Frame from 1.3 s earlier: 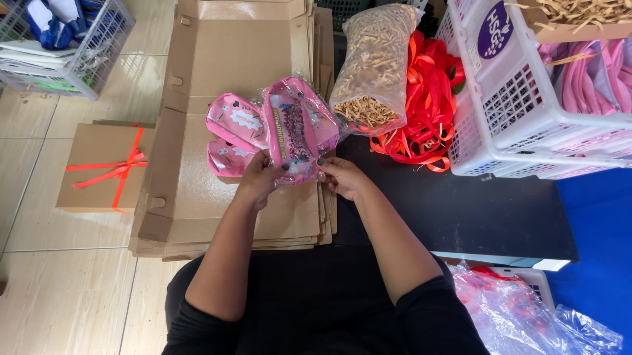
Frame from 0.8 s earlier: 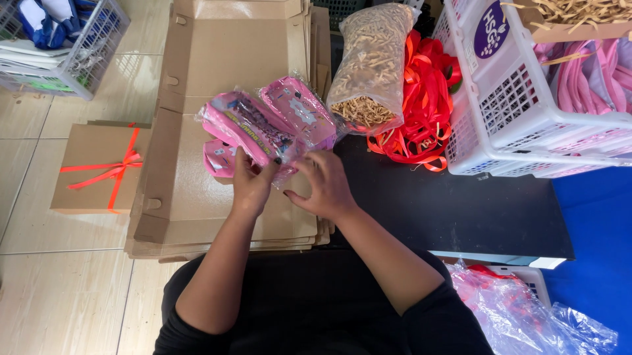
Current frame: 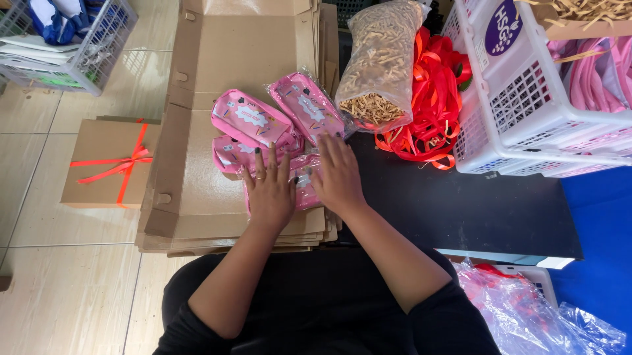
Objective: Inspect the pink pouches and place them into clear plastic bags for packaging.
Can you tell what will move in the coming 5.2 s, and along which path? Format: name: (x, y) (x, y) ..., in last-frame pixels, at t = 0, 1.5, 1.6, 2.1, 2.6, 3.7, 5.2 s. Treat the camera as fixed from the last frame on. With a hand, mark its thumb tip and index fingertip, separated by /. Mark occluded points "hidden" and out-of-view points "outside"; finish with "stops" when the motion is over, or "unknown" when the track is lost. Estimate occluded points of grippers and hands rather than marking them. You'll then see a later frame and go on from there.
pink pouch in clear wrapper: (293, 190) (299, 188) (294, 190) (310, 101) stops
left hand: (294, 179)/(287, 154) (287, 173)/(282, 162) (267, 159)/(261, 150) (219, 135)/(225, 134) (276, 158)/(276, 152) (483, 283)/(497, 287) (536, 291)/(525, 268)
right hand: (312, 170)/(317, 137) (321, 171)/(332, 162) (323, 172)/(331, 168) (349, 126)/(350, 127) (330, 149)/(328, 142) outside/(531, 351) (562, 314)/(554, 308)

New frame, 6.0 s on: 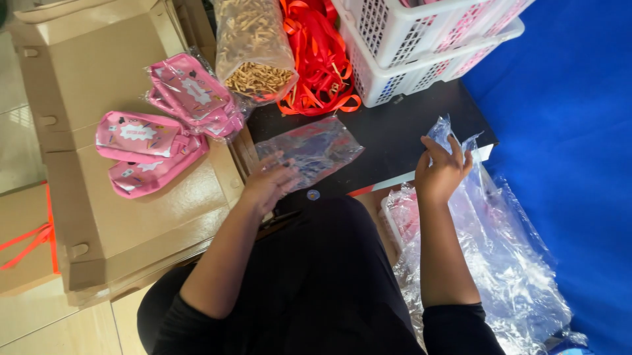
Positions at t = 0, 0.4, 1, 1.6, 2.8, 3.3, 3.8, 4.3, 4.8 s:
clear plastic bag: (309, 151) (312, 149) (337, 150) (341, 149) (330, 152) (338, 148) (329, 150) (284, 127) (231, 154)
clear plastic bag: hidden hidden (346, 149) (351, 147) (337, 149) (352, 144) (357, 145) (403, 132) (400, 133)
larger clear plastic bag: (454, 163) (376, 151) (453, 166) (539, 216) (554, 216) (519, 233) stops
left hand: (294, 170)/(282, 152) (322, 151)/(320, 145) (292, 153)/(296, 154) (301, 151)/(297, 151) (292, 162)/(270, 146) (293, 159)/(279, 154) (286, 162)/(278, 161) (247, 155)/(243, 154) (181, 159)/(177, 157)
right hand: (433, 152)/(422, 140) (322, 170)/(312, 169) (430, 188)/(429, 179) (508, 257)/(495, 223) (565, 241)/(590, 240) (376, 162)/(374, 158) (376, 159)/(373, 154) (426, 151)/(426, 151) (371, 134)/(381, 121)

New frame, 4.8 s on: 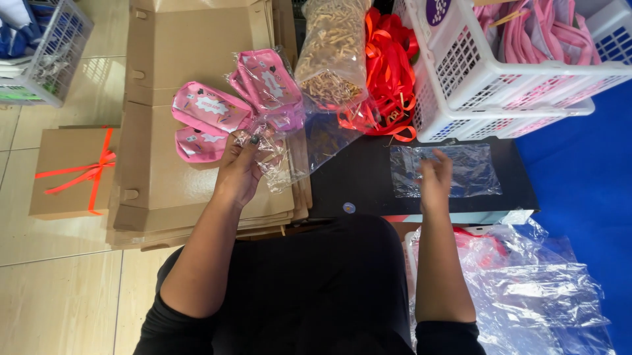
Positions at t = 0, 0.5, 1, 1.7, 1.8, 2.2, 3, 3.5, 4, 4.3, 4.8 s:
pink pouch with white name label: (211, 107) (211, 107) (211, 107) (211, 107) (211, 107) (211, 107) (275, 134) (292, 122) (296, 110) stops
clear plastic bag: (301, 143) (253, 140) (236, 126) (244, 111) (226, 108) (143, 104) (181, 108) (195, 103) (194, 104) (188, 113) (185, 118)
left hand: (257, 135)/(253, 133) (188, 128)/(169, 120) (167, 126)/(160, 110) (250, 142)/(225, 134) (226, 132)/(212, 126) (175, 125)/(167, 123) (200, 129)/(191, 124) (204, 125)/(198, 125) (225, 125)/(218, 125) (238, 125)/(232, 123) (241, 127)/(234, 116)
right hand: (424, 160)/(434, 151) (316, 108)/(318, 103) (301, 116)/(300, 100) (266, 132)/(269, 129) (260, 140)/(261, 137) (230, 135)/(237, 110) (296, 119)/(314, 98) (313, 112)/(327, 93) (321, 106)/(337, 90) stops

